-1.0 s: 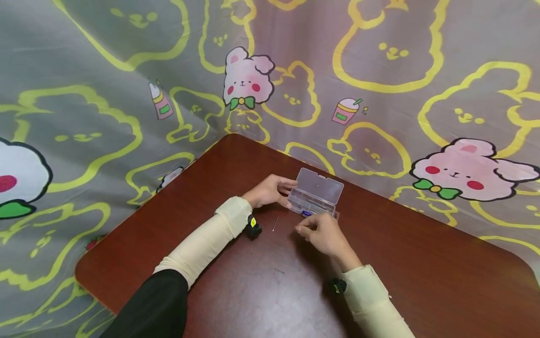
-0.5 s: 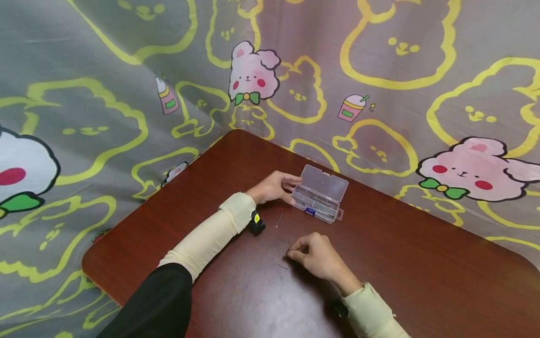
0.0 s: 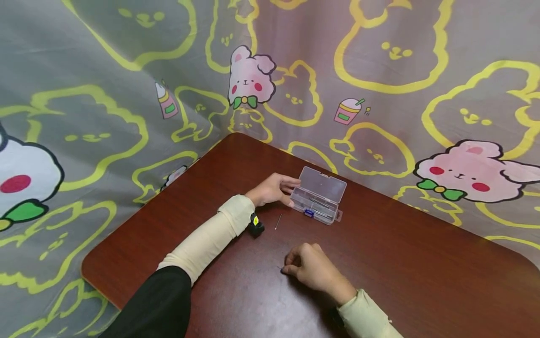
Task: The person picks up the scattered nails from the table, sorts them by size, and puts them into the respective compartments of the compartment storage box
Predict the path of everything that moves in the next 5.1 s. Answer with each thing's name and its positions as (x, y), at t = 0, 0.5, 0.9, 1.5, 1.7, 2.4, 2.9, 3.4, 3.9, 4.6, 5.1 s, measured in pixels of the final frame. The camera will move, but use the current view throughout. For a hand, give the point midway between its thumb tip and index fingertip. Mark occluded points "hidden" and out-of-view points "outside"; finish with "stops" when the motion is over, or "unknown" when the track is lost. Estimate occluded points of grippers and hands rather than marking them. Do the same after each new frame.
right hand: (284, 271) (283, 275) (285, 263) (299, 231) (299, 222) (304, 203) (302, 200) (301, 200) (298, 206) (278, 226) (279, 229)

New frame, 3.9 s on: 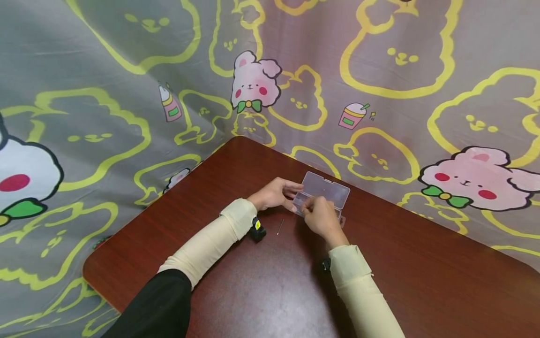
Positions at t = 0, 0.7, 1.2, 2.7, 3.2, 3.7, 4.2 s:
thin silver nail: (280, 227) (280, 227) hidden hidden (322, 210) (325, 207) hidden
right hand: (301, 210) (282, 230) (282, 233) (306, 214) (314, 212) (323, 210) (332, 213)

